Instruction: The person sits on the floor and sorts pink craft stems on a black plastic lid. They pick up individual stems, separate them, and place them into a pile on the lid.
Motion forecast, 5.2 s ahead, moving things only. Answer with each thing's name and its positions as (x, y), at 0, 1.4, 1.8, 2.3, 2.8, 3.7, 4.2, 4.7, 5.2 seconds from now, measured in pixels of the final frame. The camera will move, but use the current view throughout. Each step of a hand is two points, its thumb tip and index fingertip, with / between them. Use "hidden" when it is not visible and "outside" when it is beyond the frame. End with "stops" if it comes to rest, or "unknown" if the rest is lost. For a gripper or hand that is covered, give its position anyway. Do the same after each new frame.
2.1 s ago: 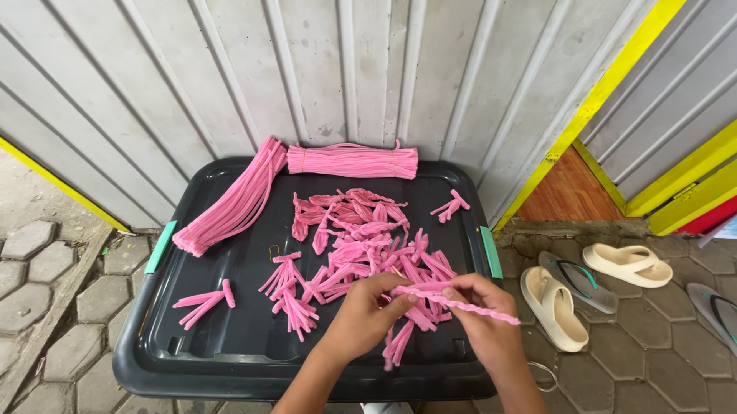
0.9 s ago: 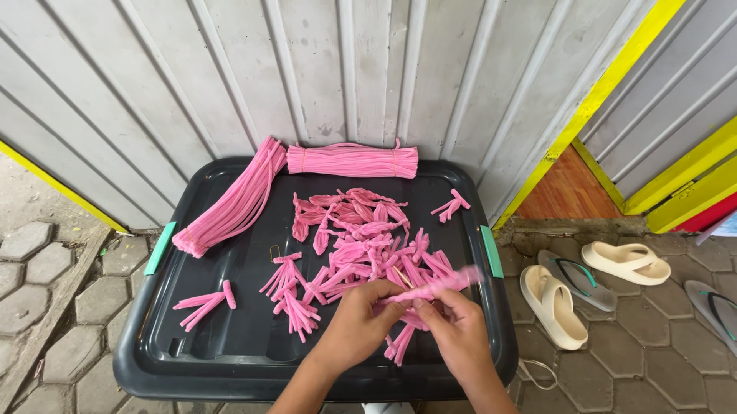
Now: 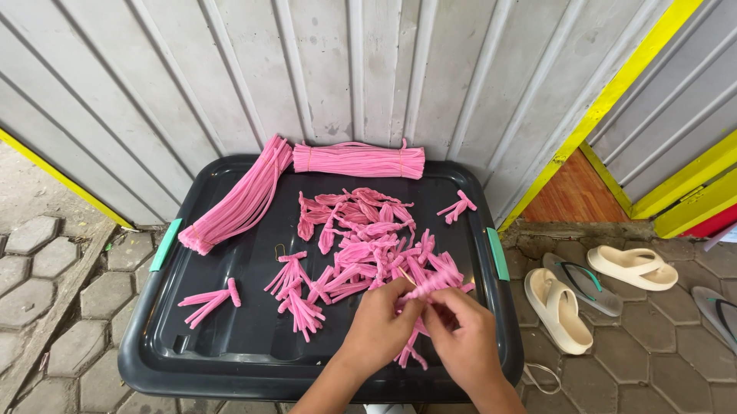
pink twisted pipe-cleaner petal bunch: (424, 290) (427, 304) (416, 290) (417, 295) (408, 292) (398, 285) (403, 284) (389, 269) (392, 269)
left hand: (414, 302)/(423, 308) (422, 304)/(419, 312) (410, 281)/(415, 293) (416, 287)/(421, 302) (401, 288)/(410, 294) (389, 276)/(399, 271) (396, 282)/(403, 281) (382, 268)/(384, 287) (388, 270)/(394, 275)
right hand: (423, 306)/(423, 303) (460, 291)/(458, 296) (445, 292)/(442, 280) (450, 295)/(452, 288) (460, 287)/(446, 280) (444, 291)/(413, 287) (427, 296)/(421, 311) (424, 301)/(428, 281) (423, 296)/(429, 288)

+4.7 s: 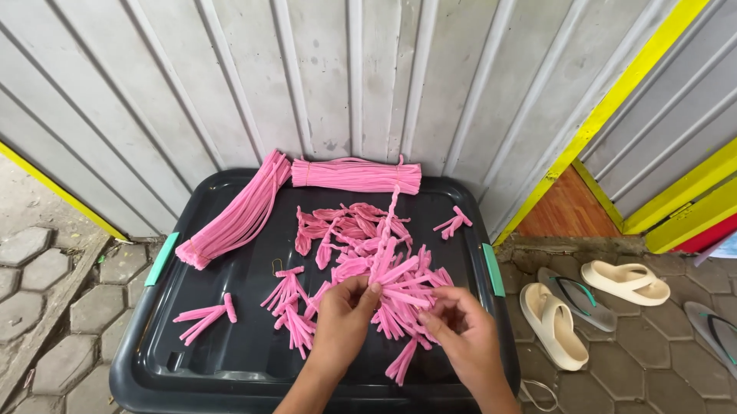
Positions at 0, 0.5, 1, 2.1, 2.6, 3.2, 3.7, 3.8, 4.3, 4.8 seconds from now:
pink twisted pipe-cleaner petal bunch: (387, 285) (389, 286) (361, 264) (400, 280) (374, 272) (391, 279) (412, 288) (412, 289) (416, 291) (411, 286)
left hand: (380, 284)/(381, 304) (385, 286)/(392, 291) (357, 269)/(365, 276) (394, 285)/(398, 284) (371, 274)/(371, 269) (386, 284)/(377, 274) (403, 295)/(397, 274) (403, 296)/(397, 274) (408, 296)/(406, 277) (403, 291)/(406, 295)
right hand: (421, 318)/(426, 298) (420, 313)/(426, 305) (384, 336)/(388, 347) (440, 296)/(433, 313) (412, 313)/(408, 330) (427, 306)/(422, 319) (449, 291)/(439, 294) (443, 294)/(437, 294) (420, 306)/(417, 293) (410, 309)/(414, 300)

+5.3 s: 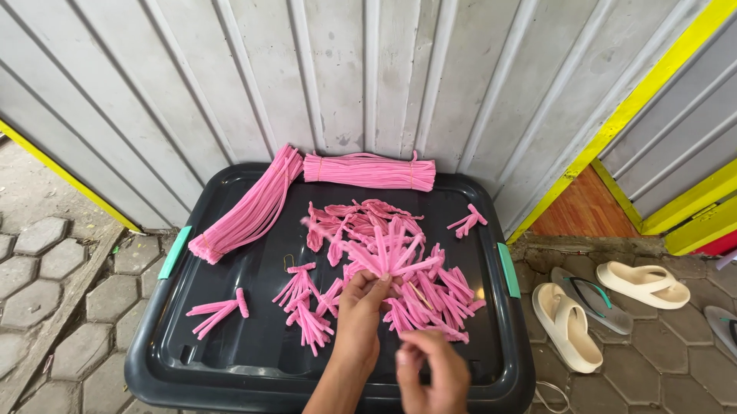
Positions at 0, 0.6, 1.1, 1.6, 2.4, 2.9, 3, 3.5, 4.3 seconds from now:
pink twisted pipe-cleaner petal bunch: (389, 265) (423, 290) (433, 294) (426, 298) (420, 322) (423, 307) (423, 308) (424, 318) (419, 333)
left hand: (387, 277)/(381, 281) (420, 296)/(420, 301) (428, 303)/(406, 324) (415, 292)/(411, 286) (410, 288)/(447, 309) (433, 323)/(441, 287) (434, 325)/(442, 287) (433, 338)/(438, 322) (407, 364)/(445, 365)
right hand: (407, 347)/(403, 335) (430, 310)/(430, 300) (438, 302)/(435, 304) (423, 309)/(420, 310) (407, 343)/(398, 316) (441, 306)/(439, 297) (446, 303)/(445, 294) (443, 310)/(444, 303) (422, 322)/(433, 339)

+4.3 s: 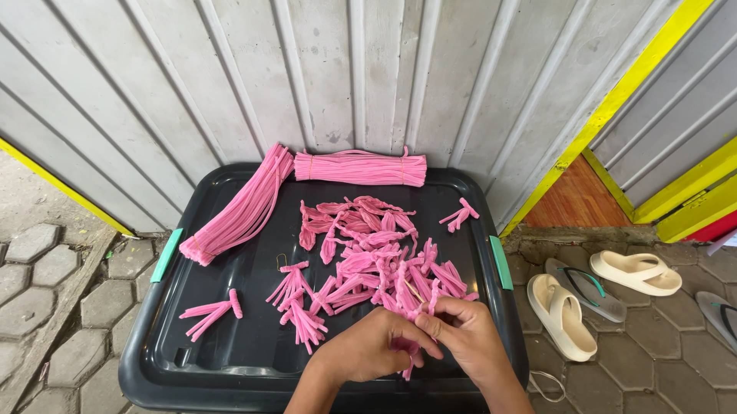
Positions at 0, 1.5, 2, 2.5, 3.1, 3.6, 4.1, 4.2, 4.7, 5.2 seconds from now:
pink twisted pipe-cleaner petal bunch: (412, 328) (413, 301) (416, 299) (405, 297) (397, 300) (397, 305) (403, 299) (402, 304) (396, 315) (407, 338)
left hand: (401, 359)/(439, 358) (396, 293)/(426, 257) (412, 291)/(417, 272) (413, 288)/(412, 273) (408, 292)/(406, 276) (413, 301)/(411, 284) (376, 273)/(419, 278) (380, 275)/(423, 288) (382, 276)/(426, 311) (393, 290)/(438, 351)
right hand: (415, 317)/(426, 333) (424, 307)/(419, 288) (428, 301)/(419, 288) (417, 313)/(421, 296) (409, 318)/(413, 298) (416, 321)/(417, 313) (428, 309)/(420, 309) (416, 315)/(420, 330) (393, 339)/(394, 355) (433, 319)/(425, 312)

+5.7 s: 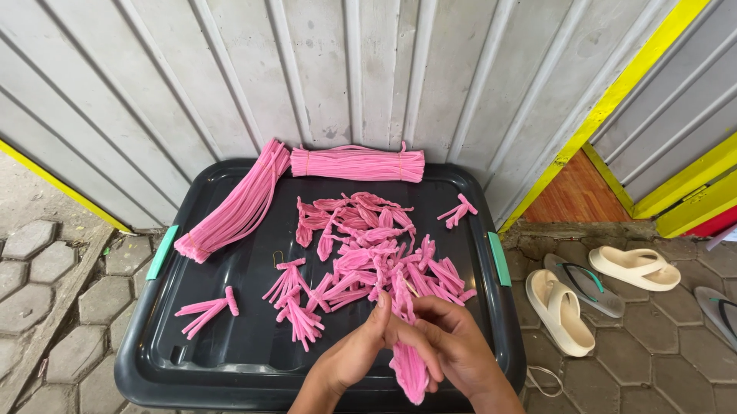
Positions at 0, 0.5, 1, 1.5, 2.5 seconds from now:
pink twisted pipe-cleaner petal bunch: (408, 356) (399, 357) (398, 293) (384, 292) (377, 286)
left hand: (387, 293)/(440, 382) (372, 284)/(421, 371) (416, 299)/(423, 301) (402, 293)/(407, 300) (398, 281)/(401, 289)
right hand: (414, 322)/(399, 314) (429, 330)/(421, 333) (426, 309)/(427, 305) (424, 310)/(419, 308) (407, 320)/(406, 306)

